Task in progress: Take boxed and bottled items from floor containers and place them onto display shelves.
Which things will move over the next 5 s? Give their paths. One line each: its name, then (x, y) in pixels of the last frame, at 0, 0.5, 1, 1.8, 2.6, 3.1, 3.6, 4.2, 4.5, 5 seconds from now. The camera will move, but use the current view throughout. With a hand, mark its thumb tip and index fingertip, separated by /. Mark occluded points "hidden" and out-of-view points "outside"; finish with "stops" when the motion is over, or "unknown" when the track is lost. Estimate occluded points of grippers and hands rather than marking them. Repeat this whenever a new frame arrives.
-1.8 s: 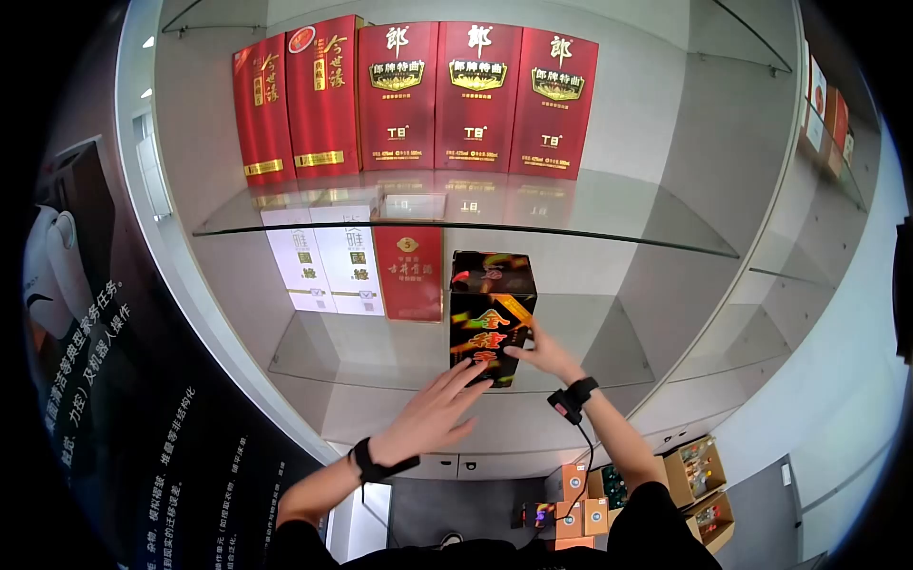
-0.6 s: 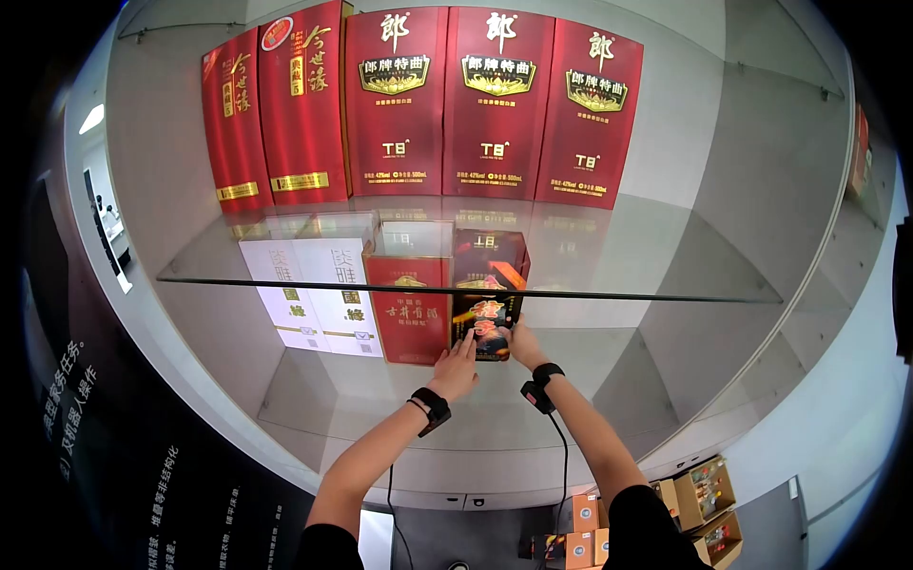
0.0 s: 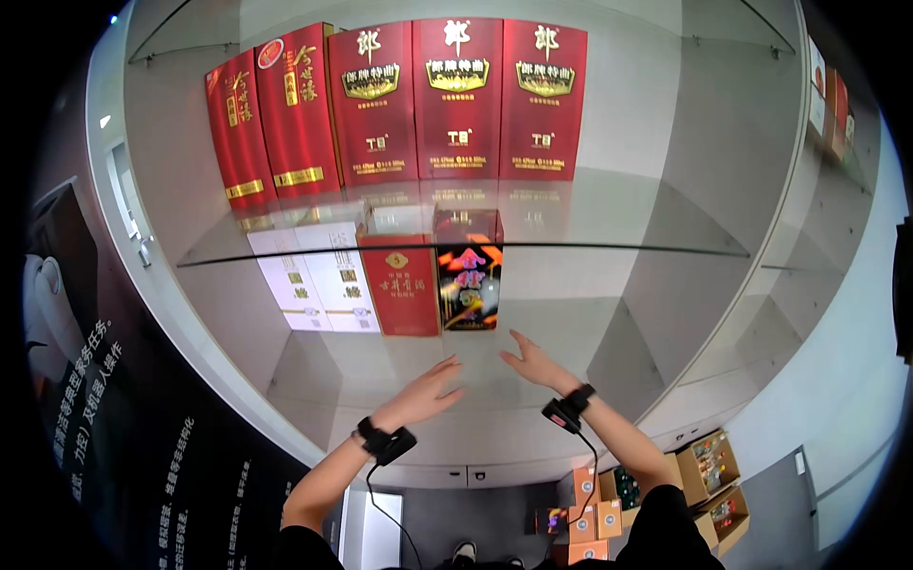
black liquor box with colorful lettering: (551, 520) (551, 520) (551, 520) (551, 515) (552, 510) (592, 498) (549, 497) (498, 487) (486, 484) (552, 365)
left hand: (457, 392)/(457, 361) (423, 516)/(427, 512) (503, 533)/(504, 526) (482, 548)/(484, 545) (495, 546)/(496, 537) (538, 539)/(536, 476) (515, 530)/(507, 467) (480, 508)/(477, 482) (471, 516)/(449, 457) (449, 490)/(442, 459)
right hand: (501, 350)/(513, 326) (621, 526)/(616, 521) (567, 533)/(563, 532) (549, 521)/(545, 507) (547, 528)/(564, 498) (607, 517)/(613, 459) (623, 501)/(641, 429) (537, 504)/(541, 447) (511, 492)/(508, 443) (572, 387)/(588, 329)

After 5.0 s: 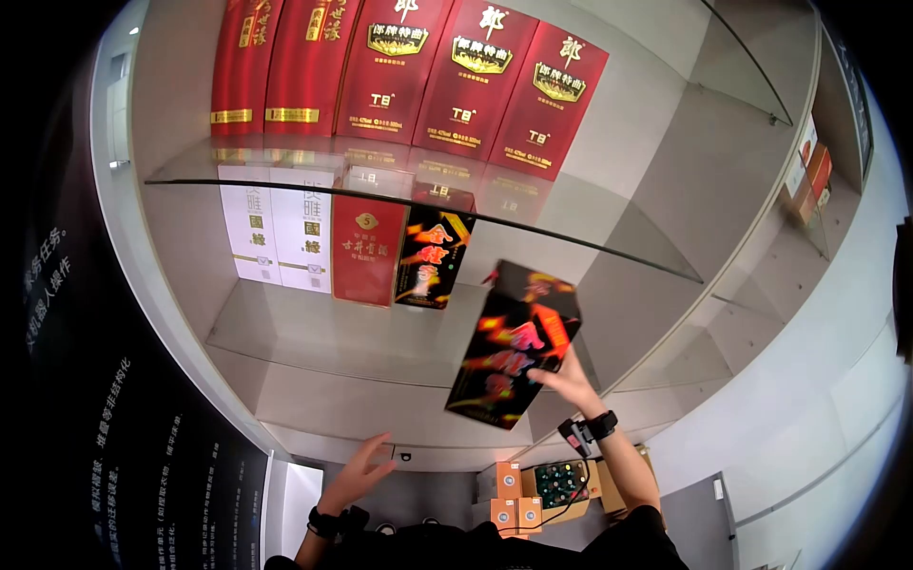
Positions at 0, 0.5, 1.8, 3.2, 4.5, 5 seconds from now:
black liquor box with colorful lettering: (514, 346) (519, 317) (492, 266) (496, 268) (482, 276) (482, 276)
left hand: (395, 464)/(388, 430) (366, 474)/(361, 454) (356, 491)/(348, 480) (369, 505)/(360, 492) (337, 508)/(330, 501) (384, 499)/(383, 491)
right hand: (527, 371)/(548, 319) (532, 338)/(555, 296) (489, 276)/(498, 263) (449, 294)/(451, 264) (506, 478)/(505, 459) (523, 525)/(531, 509)

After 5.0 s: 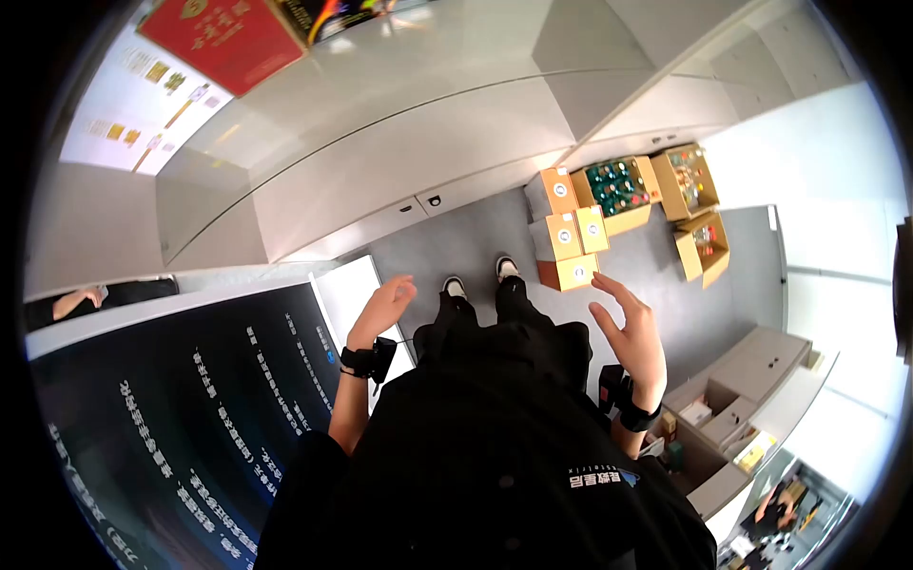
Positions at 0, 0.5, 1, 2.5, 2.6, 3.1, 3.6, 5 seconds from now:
left hand: (414, 290)/(412, 276) (487, 270)/(480, 256) (602, 305)/(591, 292) (693, 264)/(684, 256) (675, 259)/(663, 253) (623, 243)/(603, 242) (613, 236)/(585, 230) (599, 237)/(577, 218)
right hand: (595, 305)/(602, 275) (691, 303)/(696, 278) (750, 296)/(752, 279) (783, 248)/(777, 233) (781, 249)/(774, 234) (745, 246)/(738, 235) (733, 248)/(727, 241) (726, 244)/(719, 237)

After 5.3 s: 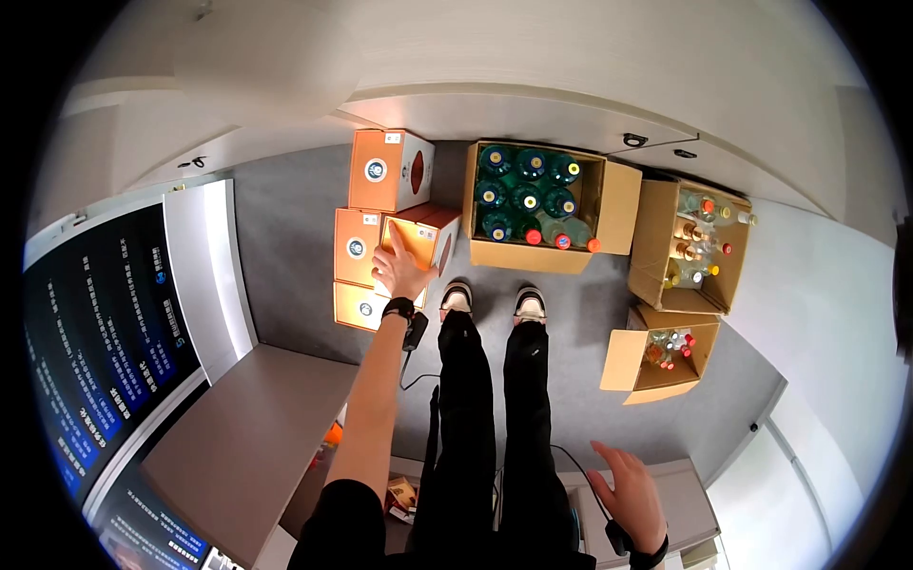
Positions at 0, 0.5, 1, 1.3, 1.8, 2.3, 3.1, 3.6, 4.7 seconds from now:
orange and white liquor box: (421, 244) (354, 471) hidden hidden hidden hidden hidden hidden hidden
left hand: (431, 269)/(387, 220) (353, 501)/(324, 441) unknown
right hand: (593, 471)/(599, 442) (477, 504)/(521, 425) unknown

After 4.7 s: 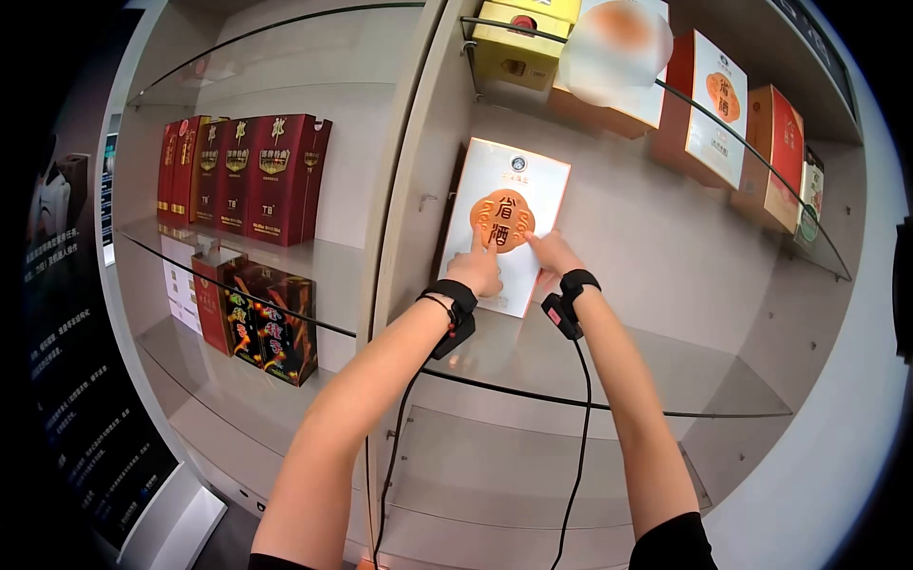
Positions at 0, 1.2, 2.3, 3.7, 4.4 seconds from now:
left hand: (491, 283)/(489, 235) outside outside outside outside
right hand: (523, 234)/(539, 243) outside outside outside outside

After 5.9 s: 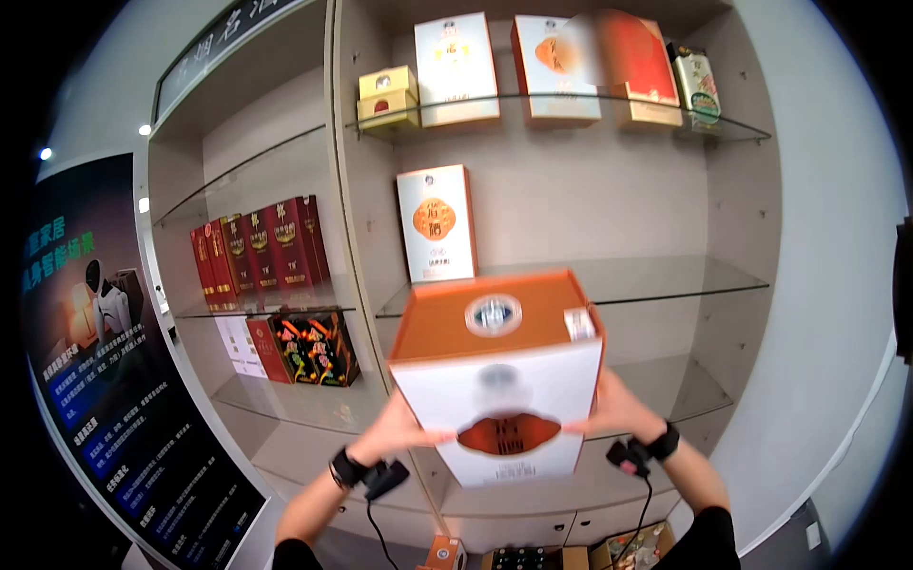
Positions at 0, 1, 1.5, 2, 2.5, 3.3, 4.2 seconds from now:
orange and white liquor box: (502, 399) (527, 226) (530, 224) (522, 222) (509, 220) (505, 219) (493, 209)
left hand: (453, 432)/(445, 368) (491, 210)/(480, 198) (505, 281)/(493, 218) (493, 279)/(499, 219) unknown
right hand: (563, 427)/(566, 332) (562, 218)/(571, 178) (549, 240)/(568, 205) (542, 238)/(567, 218) (525, 237)/(553, 226) (518, 232)/(535, 232) (504, 346)/(489, 322)

